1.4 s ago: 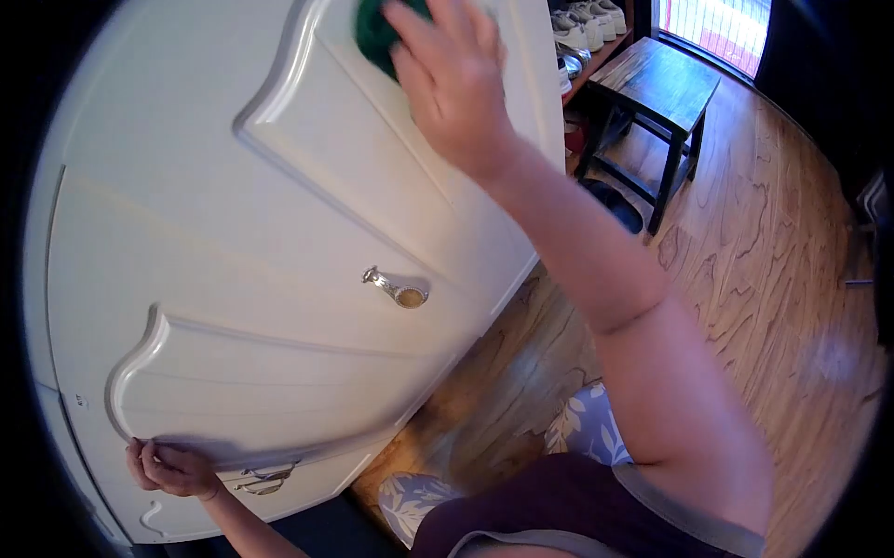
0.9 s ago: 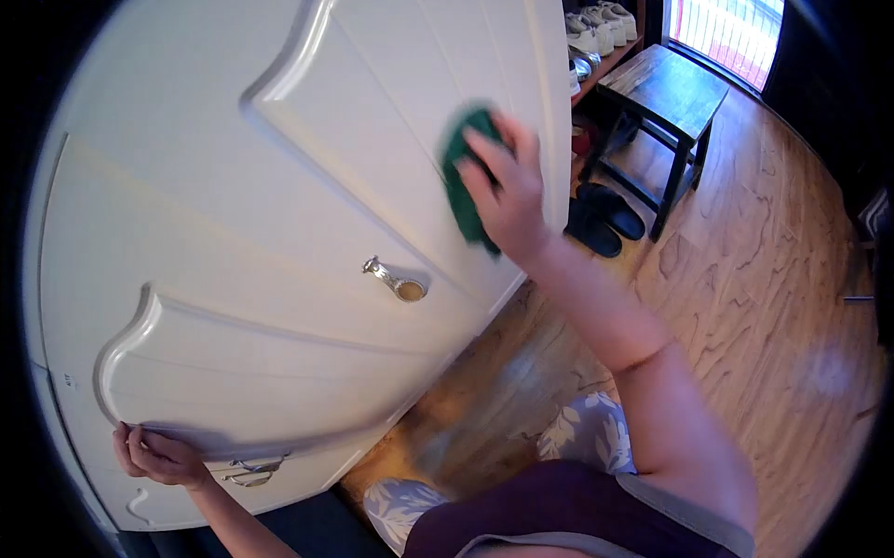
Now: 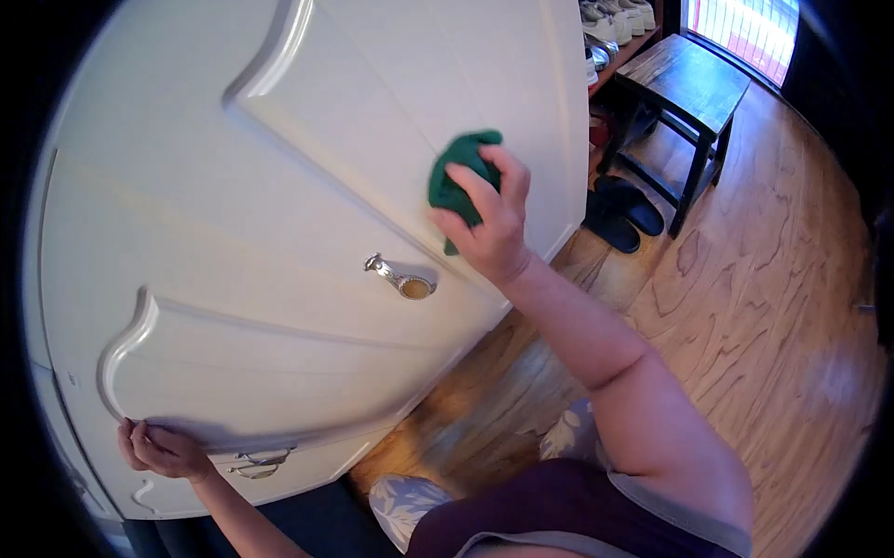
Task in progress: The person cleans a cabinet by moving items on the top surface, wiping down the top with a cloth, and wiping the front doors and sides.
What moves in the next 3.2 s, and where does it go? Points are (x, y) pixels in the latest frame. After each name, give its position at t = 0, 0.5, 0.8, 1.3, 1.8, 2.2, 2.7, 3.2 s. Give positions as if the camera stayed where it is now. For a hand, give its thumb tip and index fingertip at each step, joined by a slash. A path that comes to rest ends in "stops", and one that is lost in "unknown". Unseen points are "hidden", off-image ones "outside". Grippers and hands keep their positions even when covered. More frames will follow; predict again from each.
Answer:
green cleaning cloth: (464, 179) (490, 200) (492, 203) (514, 222) (388, 178) (397, 213) (327, 225) (432, 327)
right hand: (442, 211)/(460, 174) (470, 191)/(501, 176) (473, 198)/(501, 180) (492, 242)/(511, 206) (368, 234)/(353, 200) (407, 253)/(382, 237) (335, 239)/(301, 213) (425, 348)/(411, 336)

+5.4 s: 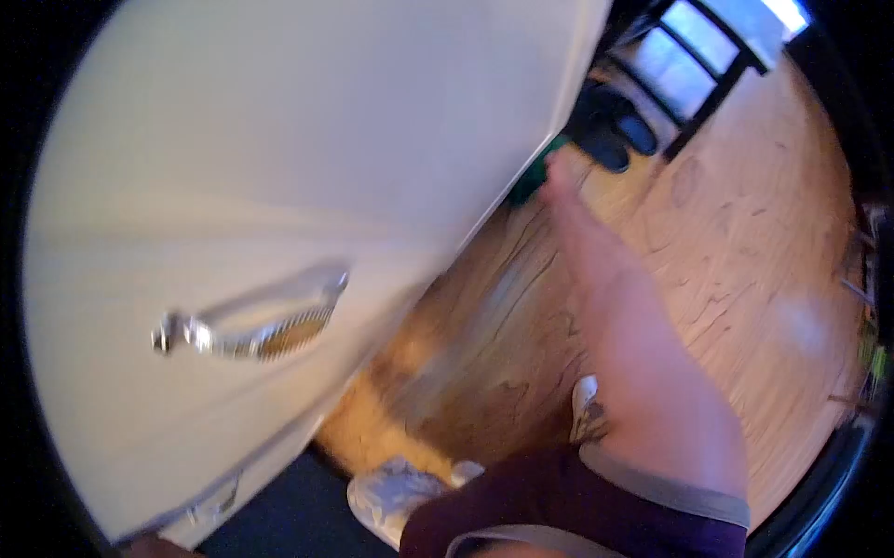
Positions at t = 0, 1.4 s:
green cleaning cloth: (536, 172) (383, 332)
right hand: (556, 141)/(540, 139) (395, 296)/(390, 294)

